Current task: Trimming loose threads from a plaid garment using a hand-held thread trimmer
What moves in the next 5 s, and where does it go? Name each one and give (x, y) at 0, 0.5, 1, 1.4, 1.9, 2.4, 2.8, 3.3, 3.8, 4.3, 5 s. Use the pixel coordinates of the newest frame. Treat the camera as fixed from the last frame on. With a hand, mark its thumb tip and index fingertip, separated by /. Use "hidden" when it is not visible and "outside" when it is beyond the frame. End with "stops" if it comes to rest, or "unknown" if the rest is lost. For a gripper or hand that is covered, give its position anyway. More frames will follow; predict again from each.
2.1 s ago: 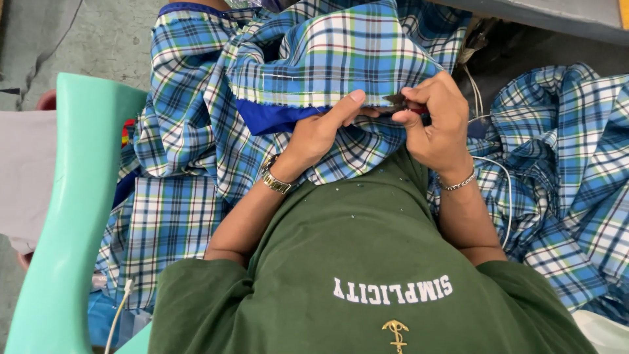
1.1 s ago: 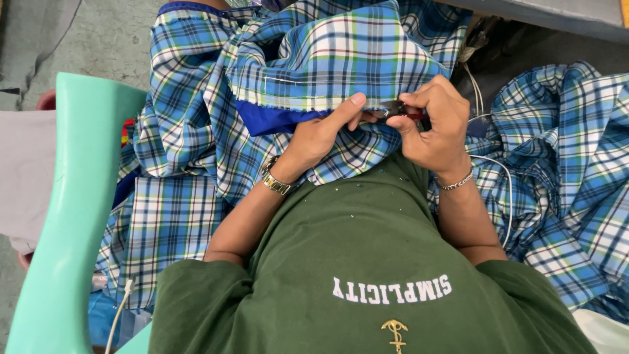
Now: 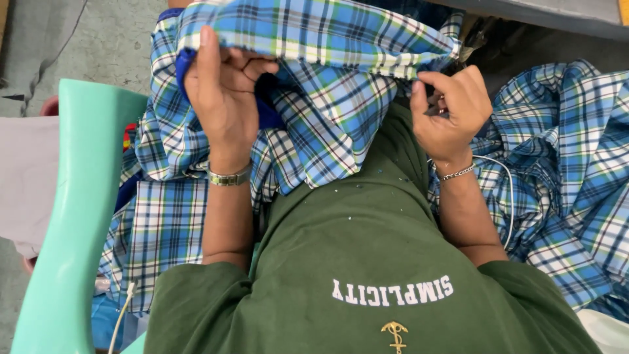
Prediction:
blue plaid garment: (314, 41) (317, 42) (311, 48) (302, 52) (303, 54) (305, 55) (307, 57) (302, 58) stops
red-handled thread trimmer: (439, 103) (449, 131) (458, 115) (426, 123) (423, 109) (428, 107) (425, 108) (422, 112) (422, 106) (419, 106) (414, 109)
left hand: (209, 40)/(237, 59) (387, 84)/(409, 101) (376, 77)/(343, 124) (379, 83)/(357, 115) (385, 100)/(335, 127) (386, 105)/(332, 130) (382, 104)/(333, 131) (375, 101)/(362, 135) (378, 98)/(336, 134) stops
right hand: (417, 80)/(417, 79) (419, 97)/(424, 93) (426, 102)/(441, 76) (399, 100)/(412, 90) (411, 119)/(430, 98) (419, 120)/(440, 102) (418, 118)/(435, 105) (413, 113)/(427, 106) (414, 119)/(433, 99) (411, 115)/(430, 100) (405, 117)/(424, 104)

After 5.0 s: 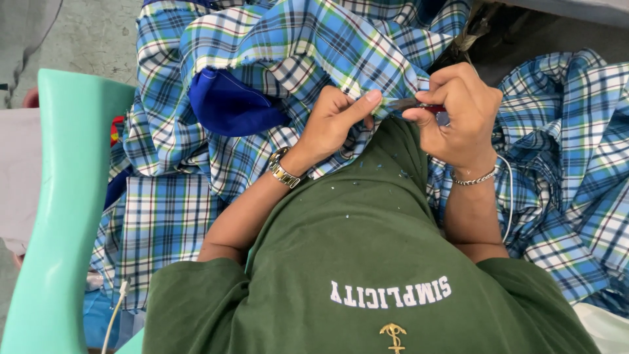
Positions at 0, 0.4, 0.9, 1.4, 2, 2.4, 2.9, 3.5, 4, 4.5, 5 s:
left hand: (378, 95)/(337, 132) (379, 92)/(339, 130) (374, 85)/(338, 121) (373, 84)/(346, 122) (372, 83)/(339, 121) (379, 86)/(345, 126) (379, 90)/(338, 126) (377, 88)/(377, 110) (378, 86)/(367, 115) (377, 84)/(363, 115) (373, 82)/(375, 104)
right hand: (407, 113)/(427, 99) (407, 114)/(429, 99) (405, 117)/(433, 102) (408, 114)/(430, 98) (409, 116)/(433, 100) (412, 112)/(438, 99) (408, 110)/(430, 96) (404, 107)/(427, 97) (405, 104)/(425, 98) (405, 108)/(425, 95) (407, 106)/(417, 87)

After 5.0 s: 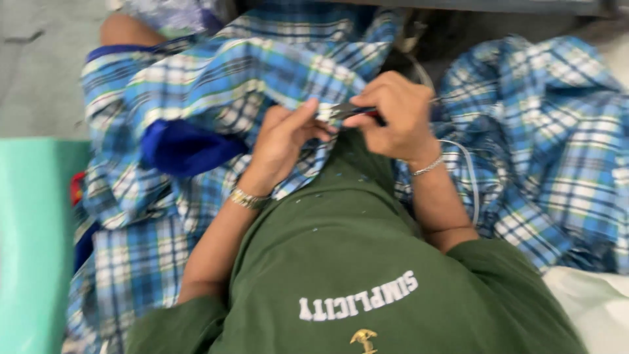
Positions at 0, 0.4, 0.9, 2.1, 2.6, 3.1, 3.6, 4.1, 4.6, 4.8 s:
left hand: (316, 102)/(323, 121) (307, 109)/(319, 129) (316, 109)/(329, 122) (322, 111)/(322, 149) (312, 104)/(323, 141) (314, 105)/(330, 138) (324, 104)/(338, 135) stops
right hand: (344, 121)/(353, 102) (343, 119)/(356, 105) (349, 122)/(362, 105) (347, 126)/(363, 110) (349, 120)/(366, 112) (344, 125)/(361, 112) stops

